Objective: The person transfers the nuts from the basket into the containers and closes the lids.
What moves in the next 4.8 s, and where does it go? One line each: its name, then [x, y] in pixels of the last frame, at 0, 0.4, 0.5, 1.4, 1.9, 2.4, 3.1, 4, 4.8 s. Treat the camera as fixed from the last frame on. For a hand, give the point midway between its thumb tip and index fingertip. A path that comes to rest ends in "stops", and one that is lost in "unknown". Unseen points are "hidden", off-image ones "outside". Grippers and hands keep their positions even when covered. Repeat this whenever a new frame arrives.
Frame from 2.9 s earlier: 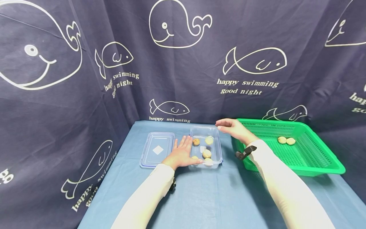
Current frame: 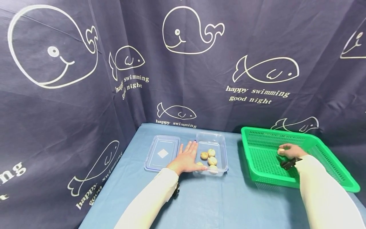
walnut: [281, 151] [277, 153] [276, 151] [260, 140] [250, 137] [238, 137] [225, 144] [221, 152] [218, 163]
right hand: [283, 151] [280, 153] [279, 152] [261, 139] [252, 136] [240, 135] [227, 143] [223, 150] [235, 138]

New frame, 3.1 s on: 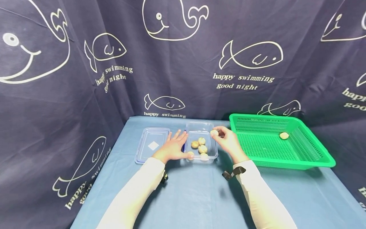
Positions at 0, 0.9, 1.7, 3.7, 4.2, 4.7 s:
walnut: [214, 133] [210, 141] [208, 153] stops
walnut: [284, 135] [284, 135] [284, 135] [284, 135] [273, 135] [262, 135]
right hand: [216, 132] [213, 140] [223, 127] unknown

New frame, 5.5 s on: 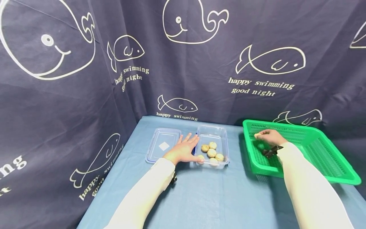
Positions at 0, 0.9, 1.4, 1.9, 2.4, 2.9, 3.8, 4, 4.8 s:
walnut: [257, 135] [249, 124] [238, 124] [228, 130] [219, 139] [212, 149] hidden hidden hidden
right hand: [261, 136] [251, 124] [241, 124] [231, 129] [223, 139] [215, 149] [208, 133] [202, 129] [184, 131]

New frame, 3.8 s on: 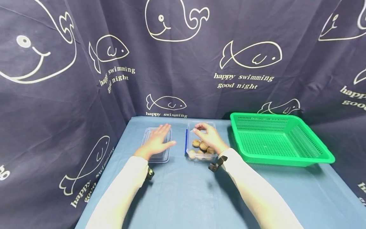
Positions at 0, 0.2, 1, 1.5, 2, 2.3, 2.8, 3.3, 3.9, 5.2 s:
clear plastic container lid: [156, 144] [156, 144] [156, 145] [156, 146] [160, 143] [162, 141] [165, 134] [169, 126] [182, 117] [196, 108]
left hand: [176, 134] [161, 130] [138, 126] [137, 130] [139, 126] [144, 121] [148, 113] [153, 106] [168, 97] [186, 104]
right hand: [197, 129] [191, 125] [174, 129] [175, 128] [178, 123] [181, 121] [184, 115] [187, 105] [200, 97] [213, 100]

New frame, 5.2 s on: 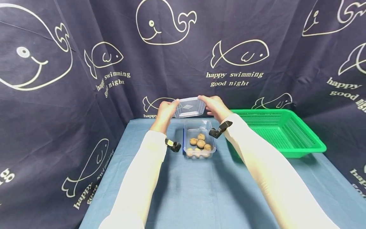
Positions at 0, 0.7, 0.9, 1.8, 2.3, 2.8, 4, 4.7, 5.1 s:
clear plastic container lid: [189, 107] [191, 109] [192, 112] [197, 126] [199, 131] [199, 134] stops
left hand: [180, 103] [179, 108] [179, 112] [185, 129] [188, 137] [188, 142] [194, 130] stops
right hand: [206, 99] [211, 106] [212, 109] [218, 130] [219, 138] [218, 142] [211, 131] stops

